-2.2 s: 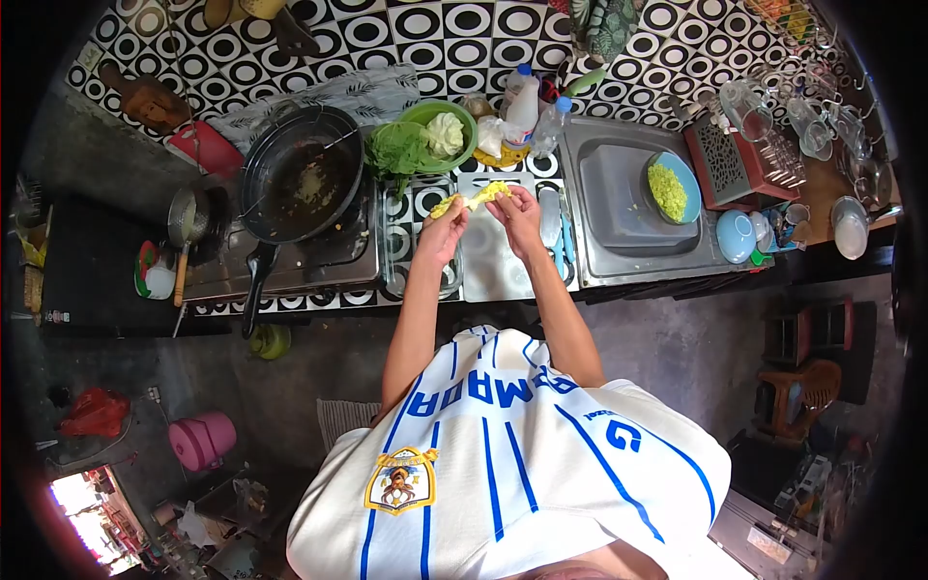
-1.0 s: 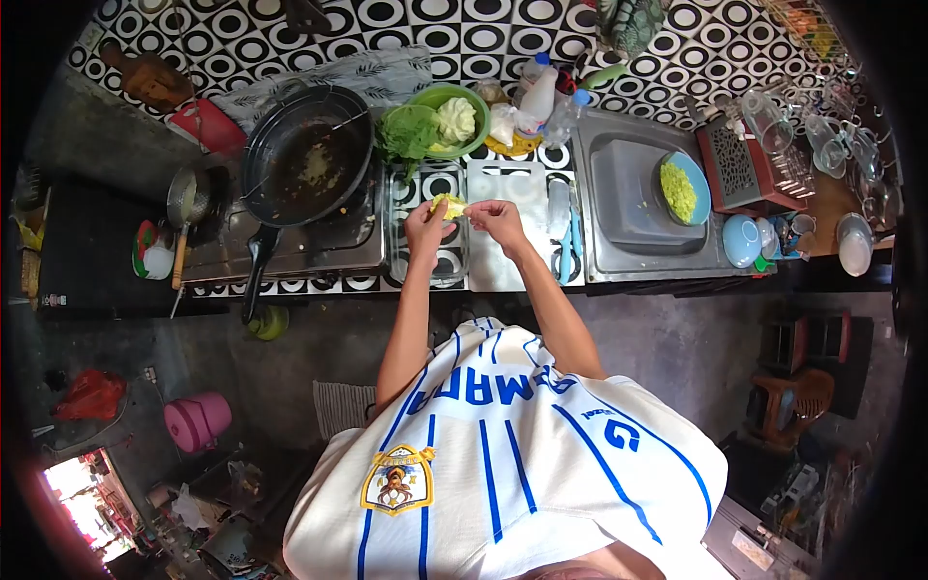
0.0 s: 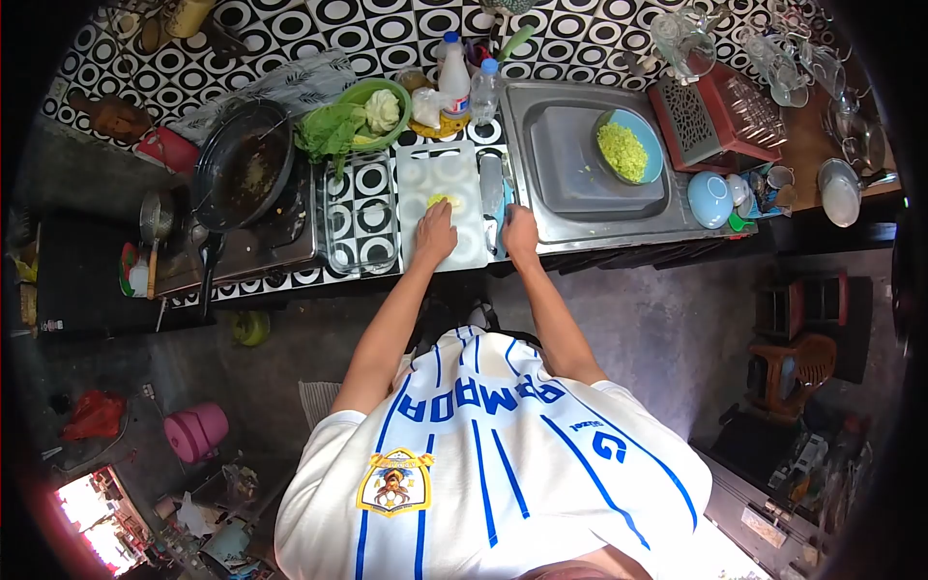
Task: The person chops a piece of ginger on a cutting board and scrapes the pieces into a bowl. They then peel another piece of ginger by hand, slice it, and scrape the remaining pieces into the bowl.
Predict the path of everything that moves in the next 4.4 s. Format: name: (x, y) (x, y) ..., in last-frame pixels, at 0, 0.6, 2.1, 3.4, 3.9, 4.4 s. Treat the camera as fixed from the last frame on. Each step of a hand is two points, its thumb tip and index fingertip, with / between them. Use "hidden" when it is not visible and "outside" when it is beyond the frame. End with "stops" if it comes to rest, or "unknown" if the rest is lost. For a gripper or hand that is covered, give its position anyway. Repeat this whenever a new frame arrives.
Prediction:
pale yellow vegetable piece (ginger): (439, 202) (443, 202) (446, 201) (448, 203) (437, 212) (366, 246)
slim knife with blue handle: (509, 196) (514, 200) (461, 218) (490, 218) (489, 222) (487, 229)
left hand: (451, 227)/(450, 203) (452, 227)/(454, 201) (441, 224)/(454, 205) (445, 204)/(441, 191) (435, 211)/(430, 200) (359, 250)/(350, 234)
right hand: (509, 219)/(510, 209) (510, 220)/(521, 204) (468, 244)/(465, 218) (495, 242)/(499, 220) (487, 235)/(494, 219) (374, 238)/(378, 236)

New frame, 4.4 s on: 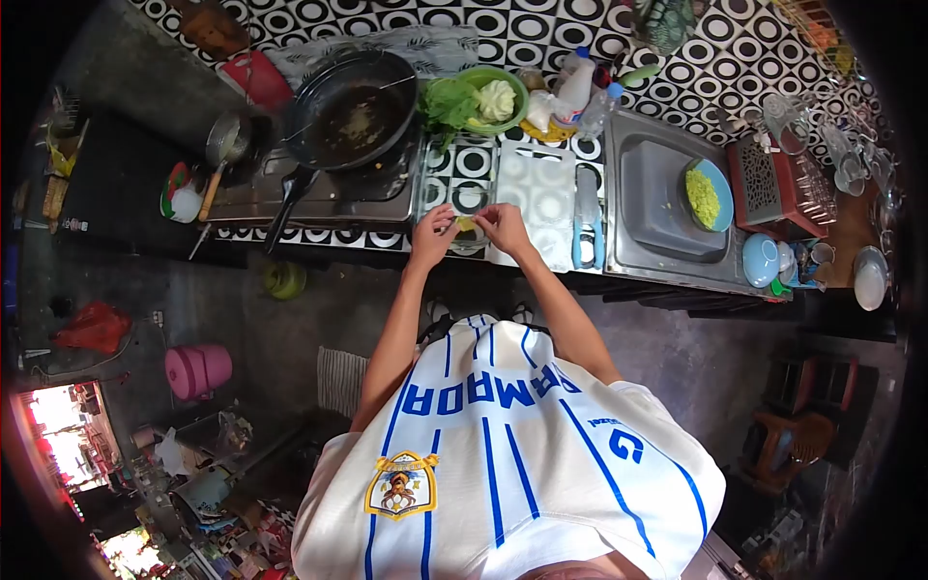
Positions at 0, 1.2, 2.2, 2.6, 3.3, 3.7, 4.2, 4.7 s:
pale yellow vegetable piece (ginger): (465, 223) (454, 210) (469, 193) (470, 196) (464, 197) (464, 195) (461, 196) (461, 207)
left hand: (458, 226)/(451, 208) (441, 235)/(443, 218) (463, 185)/(463, 184) (456, 195)/(456, 189) (462, 195)/(462, 190) (457, 207)/(456, 197) (457, 191)/(458, 190) (461, 195)/(462, 189)
right hand: (476, 218)/(479, 218) (467, 219)/(468, 219) (484, 193)/(483, 194) (484, 190)/(483, 191) (470, 194)/(475, 189) (473, 183)/(477, 179) (453, 202)/(465, 185) (464, 206)/(470, 190)

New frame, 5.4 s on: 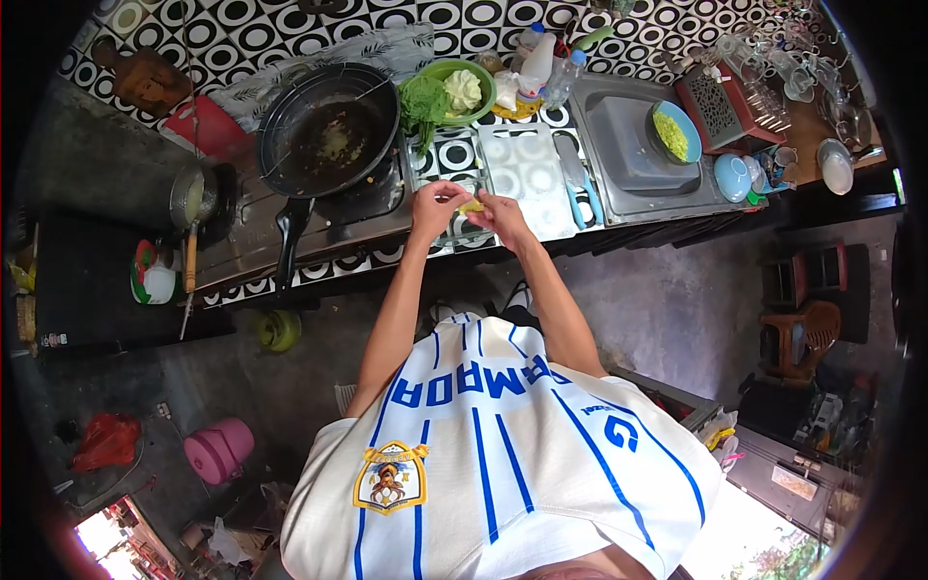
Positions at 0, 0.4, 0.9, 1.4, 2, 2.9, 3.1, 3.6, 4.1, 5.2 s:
pale yellow vegetable piece (ginger): (471, 206) (471, 191) (470, 200) (470, 210) (471, 201) (464, 180) (457, 190) (452, 193) (433, 191) (466, 194)
left hand: (468, 196)/(463, 194) (463, 219)/(457, 210) (466, 226)/(461, 215) (466, 221)/(462, 209) (476, 210)/(468, 187) (463, 188)/(459, 179) (463, 192)/(456, 185) (457, 194)/(449, 189) (440, 192)/(431, 187) (443, 191)/(435, 183)
right hand: (479, 193)/(473, 201) (481, 193)/(477, 181) (478, 206)/(479, 206) (480, 214)/(480, 214) (479, 196)/(478, 194) (475, 192)/(476, 187) (470, 198)/(470, 195) (469, 193)/(469, 186) (477, 193)/(477, 180) (481, 197)/(481, 187)

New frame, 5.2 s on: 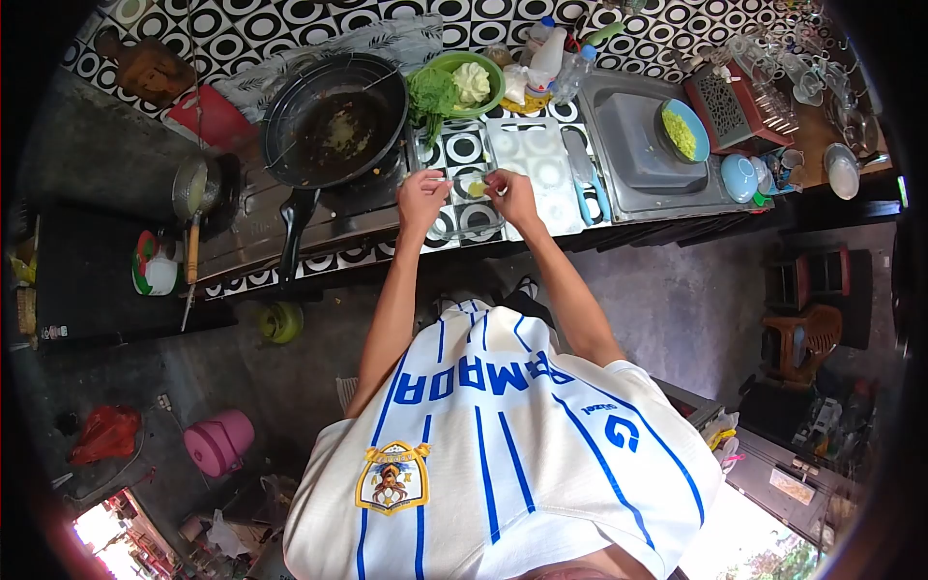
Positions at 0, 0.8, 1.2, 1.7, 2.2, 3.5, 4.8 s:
pale yellow vegetable piece (ginger): (474, 187) (465, 213) (473, 213) (484, 183) (483, 184) (464, 188) (548, 166)
left hand: (450, 183)/(442, 176) (449, 201)/(447, 193) (447, 197)/(447, 191) (471, 188)/(474, 191) (482, 192)/(480, 179) (460, 181)/(455, 179) (558, 197)/(555, 173)
right hand: (489, 191)/(489, 181) (475, 211)/(477, 198) (490, 203)/(489, 195) (493, 197)/(489, 191) (496, 205)/(497, 197) (473, 190)/(473, 188) (605, 189)/(605, 179)

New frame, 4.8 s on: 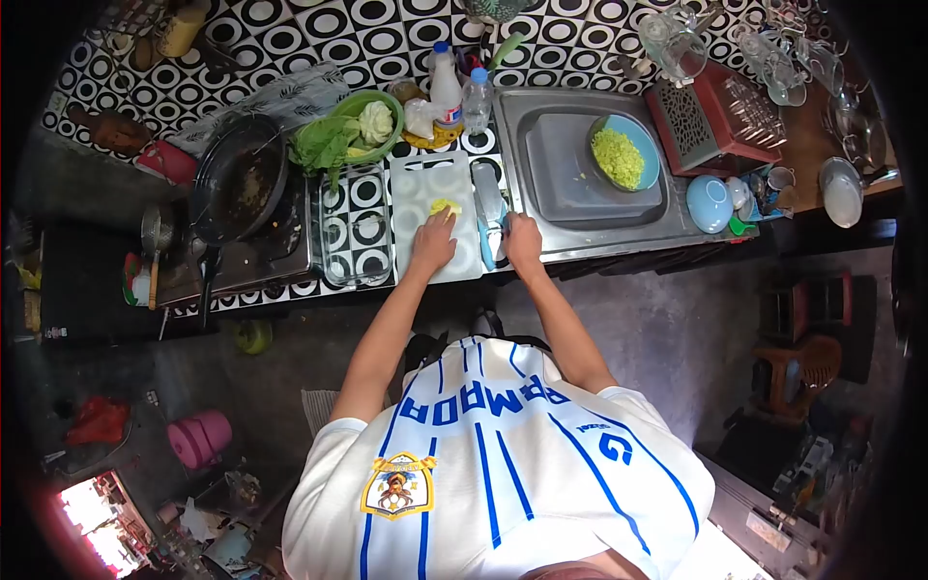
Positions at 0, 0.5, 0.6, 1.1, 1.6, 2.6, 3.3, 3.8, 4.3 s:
pale yellow vegetable piece (ginger): (444, 207) (439, 216) (434, 212) (440, 229) (438, 225) stops
wide-bladed knife with blue handle: (490, 199) (490, 199) (493, 197) (462, 211) (446, 225) (441, 229) (434, 224) (438, 220) (435, 214)
left hand: (454, 240)/(452, 214) (446, 233)/(441, 209) (446, 237)/(445, 214) (435, 229)/(435, 216) (435, 231)/(432, 218) (435, 233)/(432, 215) (430, 235)/(431, 225) stops
right hand: (508, 229)/(510, 218) (503, 225)/(510, 216) (502, 218)/(510, 207) (470, 237)/(472, 219) (455, 259)/(454, 233) (456, 272)/(453, 240) (448, 269)/(443, 236) (446, 256)/(444, 226) (450, 260)/(446, 227)

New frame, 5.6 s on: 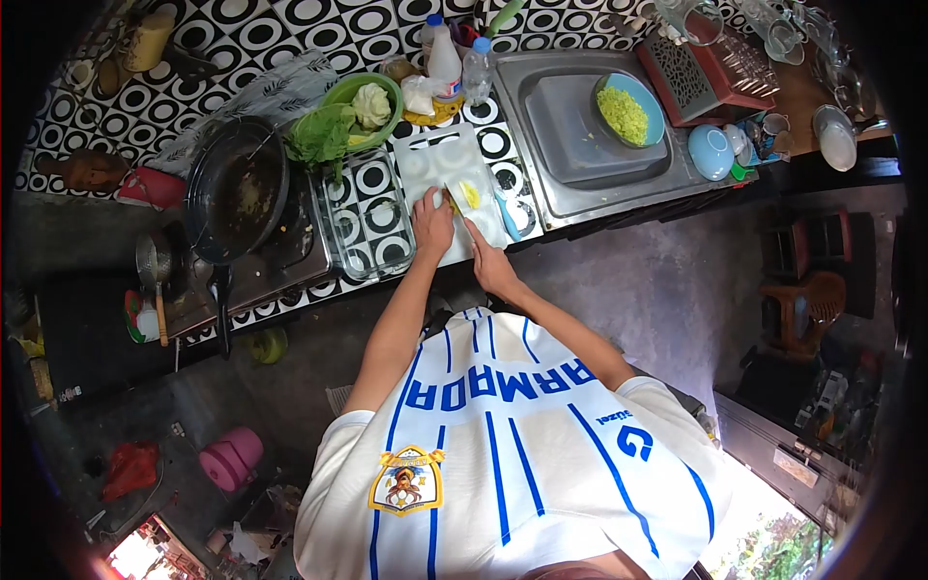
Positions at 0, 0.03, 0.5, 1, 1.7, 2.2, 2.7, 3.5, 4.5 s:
wide-bladed knife with blue handle: (455, 204) (455, 205) (454, 202) (453, 204) (449, 195) (451, 197) (450, 201) (453, 206) (473, 188)
left hand: (449, 211)/(446, 193) (449, 212)/(446, 193) (448, 213)/(445, 194) (449, 211)/(445, 196) (449, 212)/(446, 197) (449, 211)/(442, 192) (444, 214)/(440, 194) (446, 215)/(444, 199) (467, 202)/(461, 184)
right hand: (475, 246)/(471, 217) (475, 246)/(471, 216) (470, 242)/(467, 212) (473, 244)/(468, 215) (466, 223)/(461, 195) (473, 237)/(467, 209) (467, 238)/(461, 210) (475, 247)/(469, 216) (492, 230)/(487, 205)

